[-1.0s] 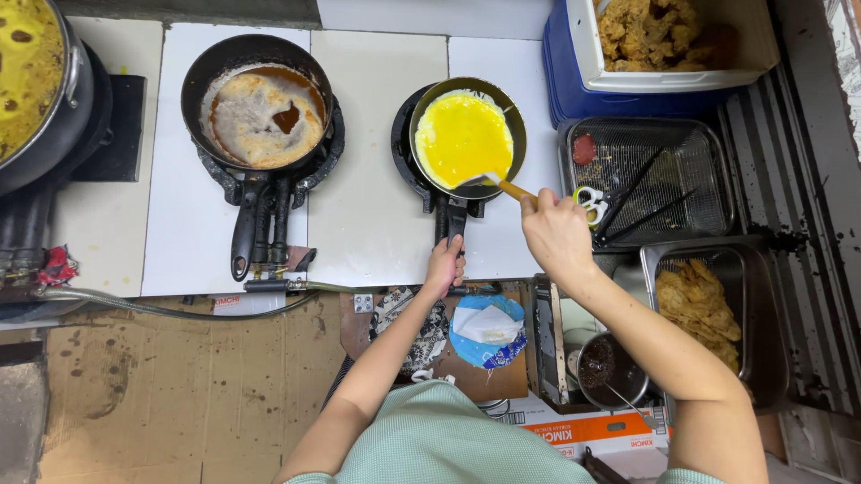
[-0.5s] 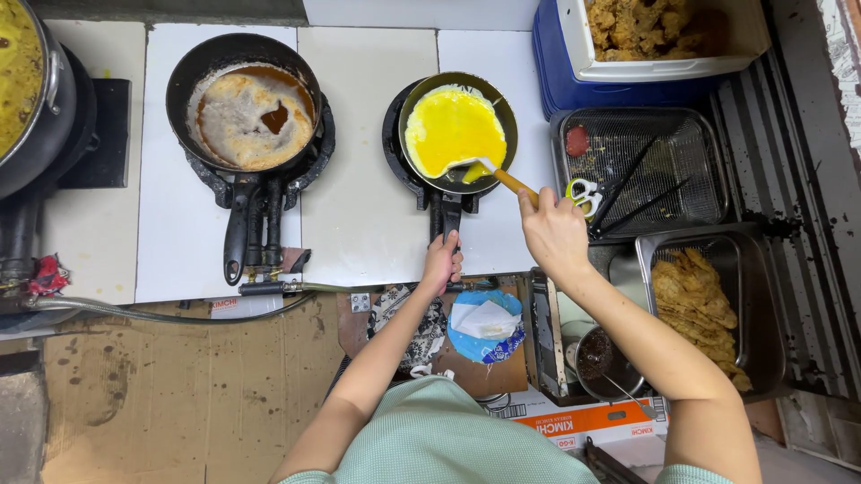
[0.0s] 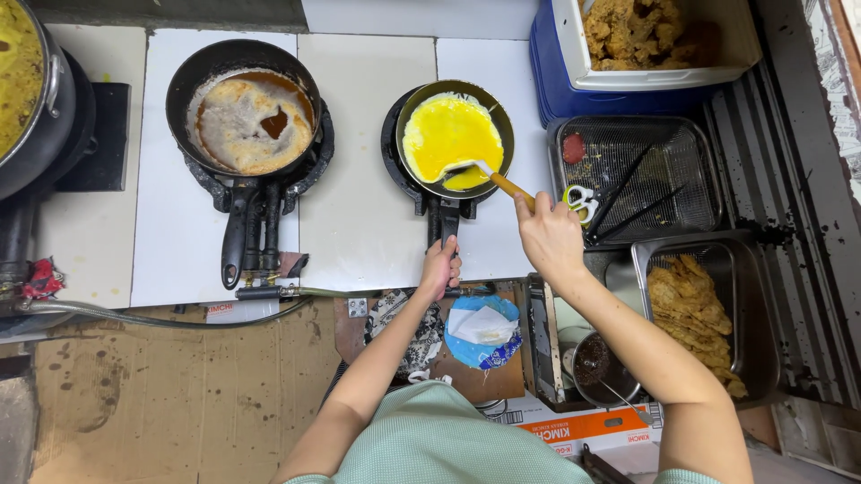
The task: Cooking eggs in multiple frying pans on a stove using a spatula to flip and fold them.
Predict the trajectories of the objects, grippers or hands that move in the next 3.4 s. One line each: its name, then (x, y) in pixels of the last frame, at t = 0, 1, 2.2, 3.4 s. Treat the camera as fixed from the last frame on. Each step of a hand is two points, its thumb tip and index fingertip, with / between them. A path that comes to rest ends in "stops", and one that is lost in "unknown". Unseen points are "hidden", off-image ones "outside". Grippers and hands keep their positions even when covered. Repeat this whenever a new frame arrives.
spatula with wooden handle: (496, 179) (497, 173) (524, 150) (481, 118)
right hand: (531, 206)/(521, 200) (534, 205)/(522, 197) (577, 189)/(572, 170) (512, 149)/(502, 134)

